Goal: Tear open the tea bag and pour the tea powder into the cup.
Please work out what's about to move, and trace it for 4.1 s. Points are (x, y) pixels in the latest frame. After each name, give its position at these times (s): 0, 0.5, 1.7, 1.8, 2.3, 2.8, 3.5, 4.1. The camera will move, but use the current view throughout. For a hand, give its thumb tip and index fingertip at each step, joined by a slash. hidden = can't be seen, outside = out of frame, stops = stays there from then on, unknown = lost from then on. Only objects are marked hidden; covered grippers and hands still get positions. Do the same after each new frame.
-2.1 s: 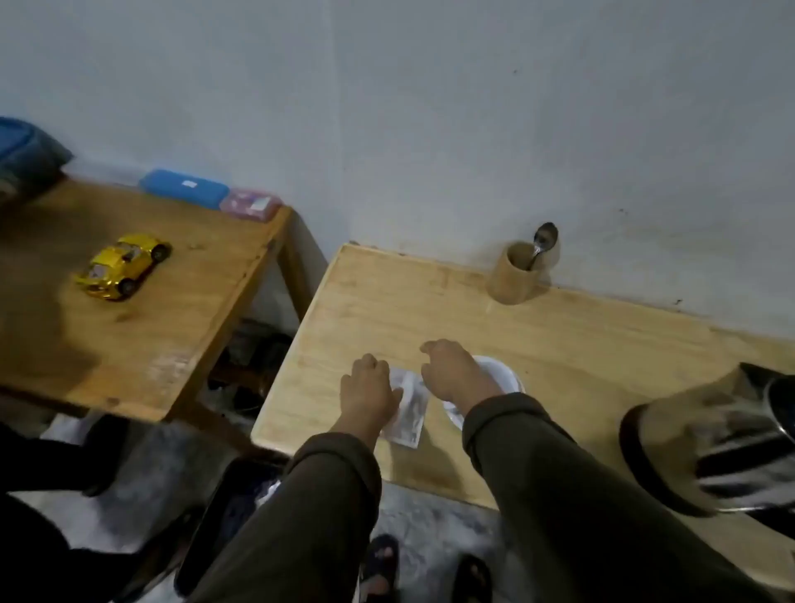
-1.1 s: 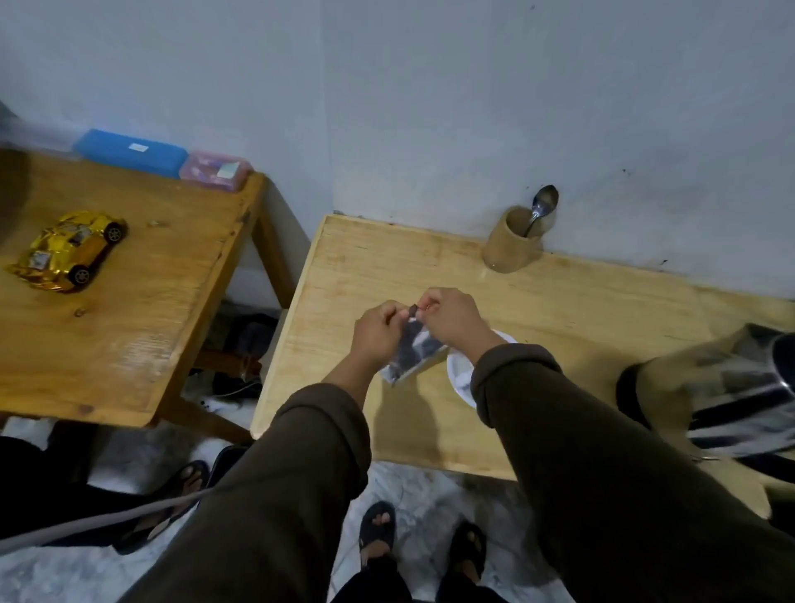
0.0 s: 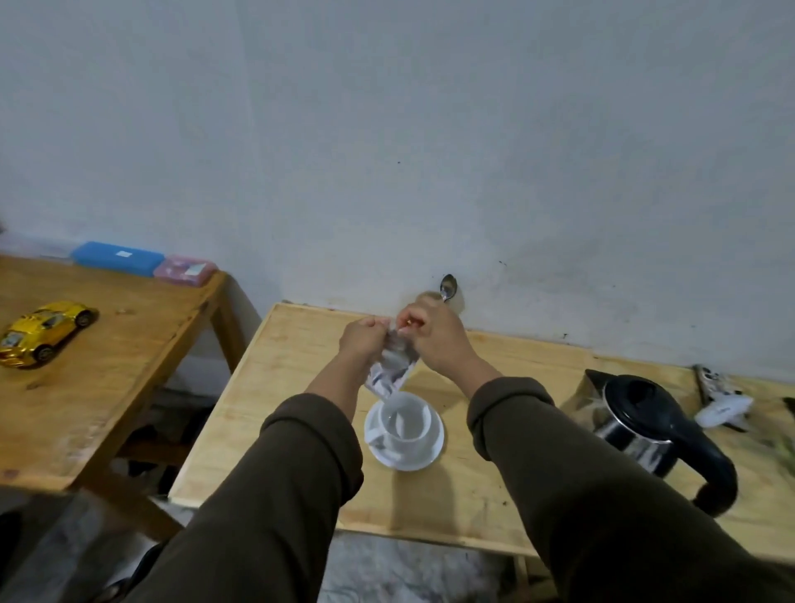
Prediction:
silver foil tea sachet: (393, 362) (383, 365) (394, 418) (400, 415) (407, 398) (408, 392) (404, 394) (395, 396)
left hand: (386, 330)/(400, 334) (365, 327)/(364, 333) (385, 400)/(381, 415) (392, 389)/(386, 405) (387, 377)/(388, 400) (385, 367)/(394, 389) (389, 367)/(395, 389) (380, 385)/(383, 385)
right hand: (403, 333)/(397, 332) (427, 357)/(429, 356) (415, 426)/(407, 423) (420, 418)/(410, 414) (425, 404)/(427, 417) (423, 400)/(434, 410) (416, 405)/(425, 409) (415, 402)/(409, 396)

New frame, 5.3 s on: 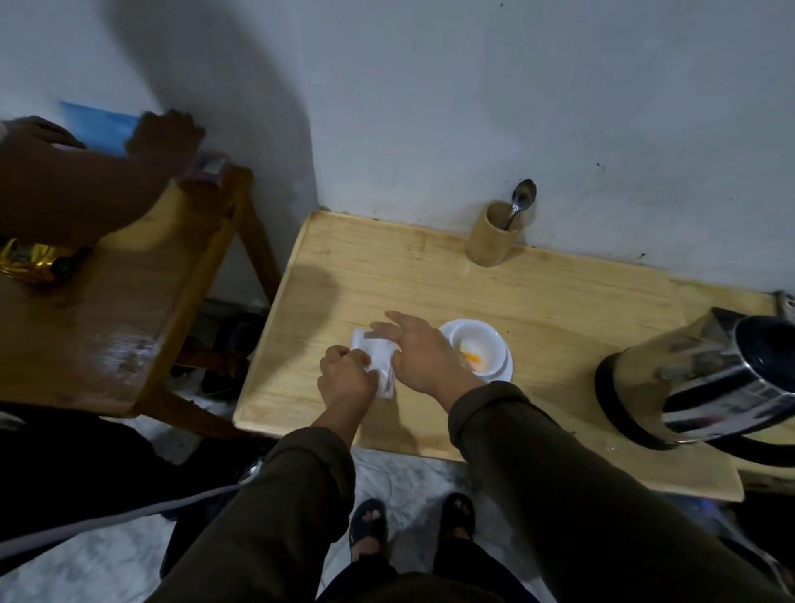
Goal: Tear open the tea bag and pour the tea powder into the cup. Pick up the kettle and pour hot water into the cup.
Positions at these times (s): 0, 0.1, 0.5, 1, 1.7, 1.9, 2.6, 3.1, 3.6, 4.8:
steel electric kettle with black handle: (702, 380) (702, 380) (702, 380) (702, 380) (698, 378) (688, 373) (679, 373) (606, 371) (595, 378) (585, 386)
left hand: (371, 368)/(368, 358) (364, 353)/(366, 348) (428, 313)/(420, 306) (499, 385)/(468, 366) (520, 422)/(487, 390) (521, 429)/(488, 391) (505, 423)/(491, 401) (500, 411)/(491, 405) (494, 411)/(484, 400) (460, 361)/(460, 381)
right hand: (399, 355)/(372, 322) (407, 342)/(383, 309) (506, 312)/(485, 283) (718, 377)/(704, 337) outside outside outside (711, 364)/(721, 348) (689, 354)/(682, 332) (668, 354)/(652, 330)

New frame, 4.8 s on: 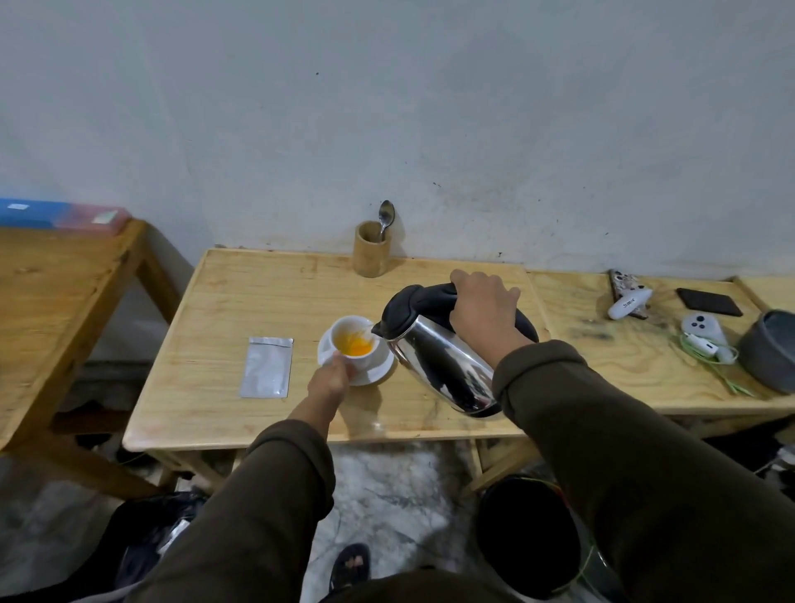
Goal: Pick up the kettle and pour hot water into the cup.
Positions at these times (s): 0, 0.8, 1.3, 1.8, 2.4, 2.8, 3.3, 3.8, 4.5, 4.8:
steel electric kettle with black handle: (441, 349) (439, 349) (439, 349) (440, 351) (487, 328) (556, 324) (571, 327) (567, 334) (554, 340) (518, 305)
left hand: (337, 348)/(348, 370) (334, 356)/(344, 368) (335, 358)/(345, 369) (333, 353)/(344, 367) (358, 378)/(358, 386) (376, 383)/(366, 390) (381, 387)/(374, 393) (389, 387)/(381, 394) (384, 383)/(376, 387) (362, 372)/(354, 350)
right hand: (468, 299)/(457, 285) (466, 298)/(456, 285) (466, 298)/(456, 285) (470, 300)/(460, 286) (542, 315)/(540, 302) (603, 331)/(604, 317) (607, 344)/(612, 327) (596, 351)/(602, 332) (575, 357)/(626, 333) (507, 356)/(526, 335)

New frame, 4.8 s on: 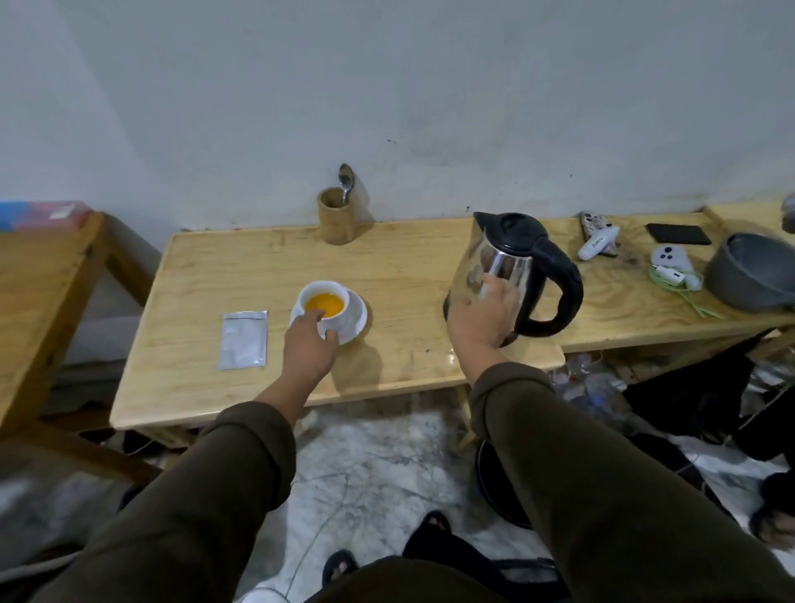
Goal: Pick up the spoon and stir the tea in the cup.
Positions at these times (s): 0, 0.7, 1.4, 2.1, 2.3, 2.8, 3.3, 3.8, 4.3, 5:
metal spoon: hidden (344, 182) (345, 177) (348, 170) (347, 144) (340, 225) (328, 293) (329, 287) stops
left hand: (330, 330)/(322, 311) (317, 294)/(299, 289) (300, 290)/(300, 292) (302, 288)/(301, 291) (302, 290)/(300, 289) (301, 313)/(292, 304) (297, 314)/(298, 314) stops
right hand: (465, 296)/(482, 275) (362, 201)/(364, 207) (349, 172)/(362, 178) (361, 163)/(362, 158) (354, 132)/(352, 133) (342, 231)/(333, 219) (326, 299)/(340, 292) (345, 278)/(346, 275) (326, 269)/(323, 280) (325, 268)/(321, 277)

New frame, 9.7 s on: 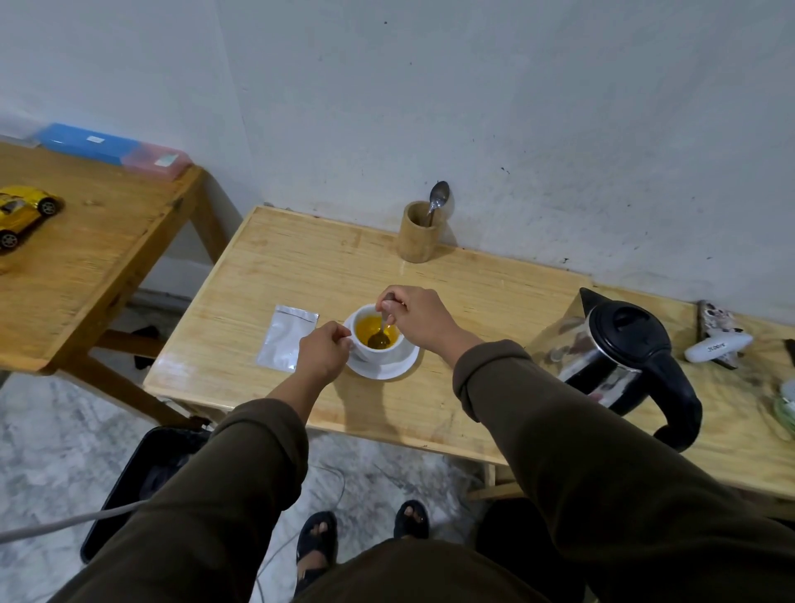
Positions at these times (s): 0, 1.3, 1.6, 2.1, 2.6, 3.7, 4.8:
metal spoon: (383, 323) (384, 310) (385, 317) (376, 318) (391, 339) (445, 372) (445, 373)
left hand: (346, 337)/(346, 336) (347, 336)/(347, 335) (346, 336)/(346, 334) (346, 336)/(346, 335) (347, 335)/(346, 332) (352, 346)/(347, 331) (355, 358)/(345, 331)
right hand: (390, 302)/(379, 314) (393, 295)/(381, 300) (392, 294)/(382, 305) (388, 298)/(376, 304) (397, 328)/(395, 339) (444, 399)/(448, 398) (453, 395)/(453, 403)

